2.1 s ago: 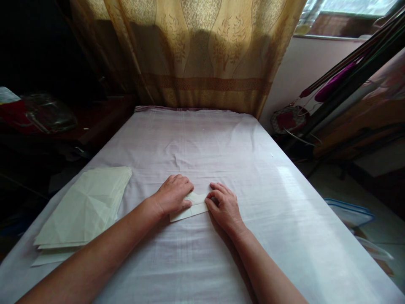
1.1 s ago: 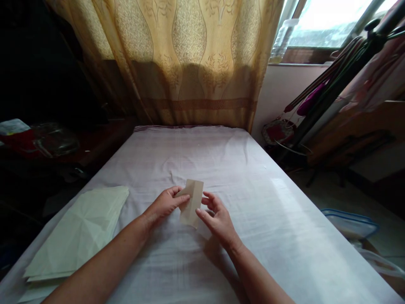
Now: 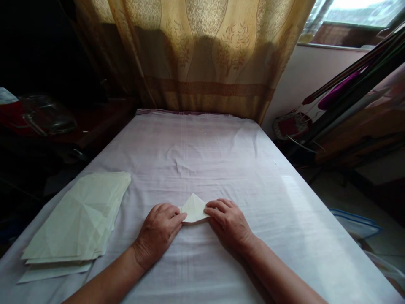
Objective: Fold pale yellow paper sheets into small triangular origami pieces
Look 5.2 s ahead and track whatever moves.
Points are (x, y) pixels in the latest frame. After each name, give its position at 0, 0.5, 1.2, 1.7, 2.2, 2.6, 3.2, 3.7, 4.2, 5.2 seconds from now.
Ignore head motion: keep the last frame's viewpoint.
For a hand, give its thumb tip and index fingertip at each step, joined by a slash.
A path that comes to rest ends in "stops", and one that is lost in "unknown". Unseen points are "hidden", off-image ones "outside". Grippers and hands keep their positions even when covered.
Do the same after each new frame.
left hand: (180, 219)/(187, 217) (182, 216)/(178, 220) (179, 210)/(174, 216) (179, 209)/(174, 215) (179, 209)/(174, 216) (179, 210)/(173, 217) (179, 210)/(174, 216) (179, 210)/(182, 207) (186, 216)/(198, 213) (182, 218)/(181, 219)
right hand: (208, 214)/(203, 212) (211, 207)/(210, 211) (210, 204)/(213, 211) (210, 204)/(213, 211) (209, 204)/(214, 211) (209, 204)/(214, 211) (210, 203)/(214, 211) (210, 205)/(209, 205) (202, 208)/(208, 208) (206, 211)/(204, 199)

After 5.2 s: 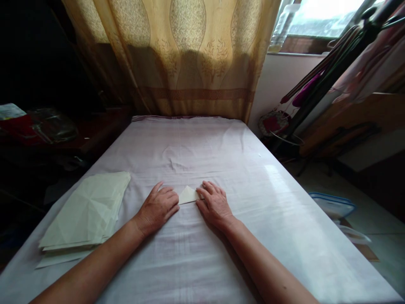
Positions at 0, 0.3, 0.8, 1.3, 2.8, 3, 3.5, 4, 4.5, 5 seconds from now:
small folded pale yellow paper: (188, 195) (194, 195) (192, 195) (193, 194) (192, 193) (194, 190) (191, 193) (193, 184) (193, 189) (192, 194)
left hand: (177, 206)/(177, 207) (181, 199)/(182, 200) (181, 202)/(184, 201) (205, 217)/(206, 201) (181, 195)/(184, 196) (184, 194)/(185, 193) (184, 194)/(184, 194) (184, 193)/(187, 181) (187, 193)/(192, 193) (196, 211)/(198, 198)
right hand: (199, 200)/(197, 190) (206, 202)/(204, 193) (194, 216)/(193, 199) (204, 216)/(204, 199) (205, 195)/(201, 192) (205, 192)/(203, 192) (202, 192)/(201, 195) (207, 188)/(202, 188) (208, 193)/(204, 193) (204, 196)/(202, 194)

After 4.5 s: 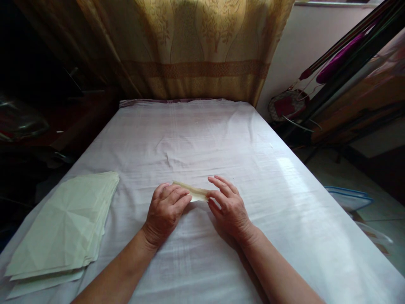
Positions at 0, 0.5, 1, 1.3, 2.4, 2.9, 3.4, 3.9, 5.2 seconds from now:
small folded pale yellow paper: (194, 194) (192, 197) (190, 192) (189, 191) (189, 189) (189, 189) (188, 196) stops
left hand: (187, 200)/(192, 198) (198, 218)/(199, 202) (199, 219)/(200, 202) (199, 218)/(201, 202) (202, 218)/(201, 199) (202, 218)/(202, 198) (171, 186)/(171, 174) (170, 190)/(173, 183) (174, 206)/(176, 204)
right hand: (212, 197)/(206, 198) (207, 200)/(204, 197) (207, 195)/(205, 195) (207, 194)/(205, 195) (208, 192)/(207, 192) (205, 192)/(206, 192) (206, 191)/(207, 192) (201, 197)/(203, 201) (192, 206)/(191, 197)

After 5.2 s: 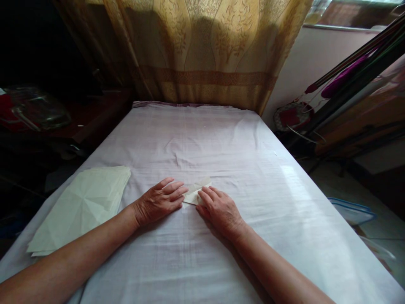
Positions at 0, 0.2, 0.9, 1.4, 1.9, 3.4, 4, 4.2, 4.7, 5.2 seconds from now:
small folded pale yellow paper: (192, 193) (192, 193) (193, 192) (193, 191) (193, 190) (194, 191) (196, 194) (196, 194) (198, 198) (200, 199)
left hand: (181, 202)/(184, 201) (182, 204)/(184, 198) (183, 202)/(184, 204) (183, 200)/(182, 203) (183, 200)/(182, 203) (179, 198)/(181, 199) (180, 198)/(182, 190) (181, 198)/(183, 188) (183, 201)/(193, 196) (187, 204)/(197, 200)
right hand: (198, 204)/(197, 196) (198, 202)/(198, 201) (196, 207)/(192, 205) (196, 209)/(191, 205) (195, 211)/(188, 204) (194, 211)/(189, 206) (207, 195)/(204, 190) (205, 197)/(203, 190) (206, 197)/(203, 190) (208, 196)/(205, 193)

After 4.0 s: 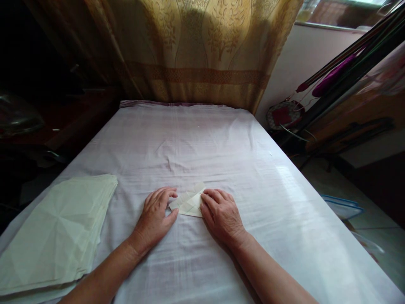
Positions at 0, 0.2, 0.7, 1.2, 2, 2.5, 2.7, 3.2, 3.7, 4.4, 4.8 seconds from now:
small folded pale yellow paper: (191, 202) (191, 201) (194, 206) (196, 208) (198, 205) (196, 208) (195, 209) (195, 206) (193, 207) (198, 203) (200, 202)
left hand: (174, 207)/(176, 198) (175, 207)/(177, 195) (178, 211)/(188, 205) (182, 214)/(193, 209) (183, 215)/(194, 210) (182, 219)/(196, 211) (186, 222)/(196, 210) (178, 226)/(187, 216) (179, 215)/(176, 218) (187, 210)/(188, 202) (186, 211)/(189, 209)
right hand: (203, 203)/(200, 196) (201, 204)/(199, 197) (203, 204)/(199, 197) (204, 204)/(201, 201) (213, 204)/(204, 187) (203, 208)/(195, 197) (200, 209)/(192, 197) (202, 205)/(200, 190) (203, 205)/(200, 191) (209, 202)/(208, 186) (208, 201)/(210, 183)

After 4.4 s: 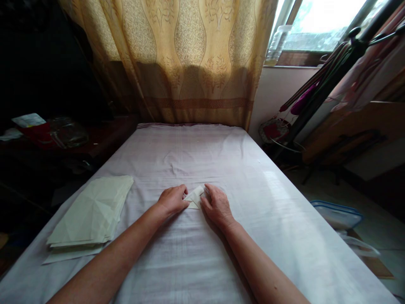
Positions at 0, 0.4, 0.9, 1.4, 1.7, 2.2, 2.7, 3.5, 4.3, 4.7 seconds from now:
small folded pale yellow paper: (194, 198) (196, 196) (206, 183) (204, 190) (204, 190) (204, 188) (204, 188) (204, 189) (203, 190) (199, 193)
left hand: (185, 202)/(186, 197) (184, 203)/(186, 201) (194, 186)/(196, 181) (194, 204)/(195, 203) (194, 204)/(194, 205) (193, 202)/(193, 204) (194, 203)/(192, 204) (191, 202)/(192, 202) (197, 201)/(197, 201) (189, 196)/(190, 198)
right hand: (203, 197)/(203, 185) (202, 196)/(204, 182) (208, 188)/(204, 190) (202, 202)/(198, 203) (202, 202)/(199, 203) (199, 199)/(200, 203) (200, 200)/(201, 203) (204, 199)/(202, 201) (209, 197)/(205, 189) (209, 196)/(203, 192)

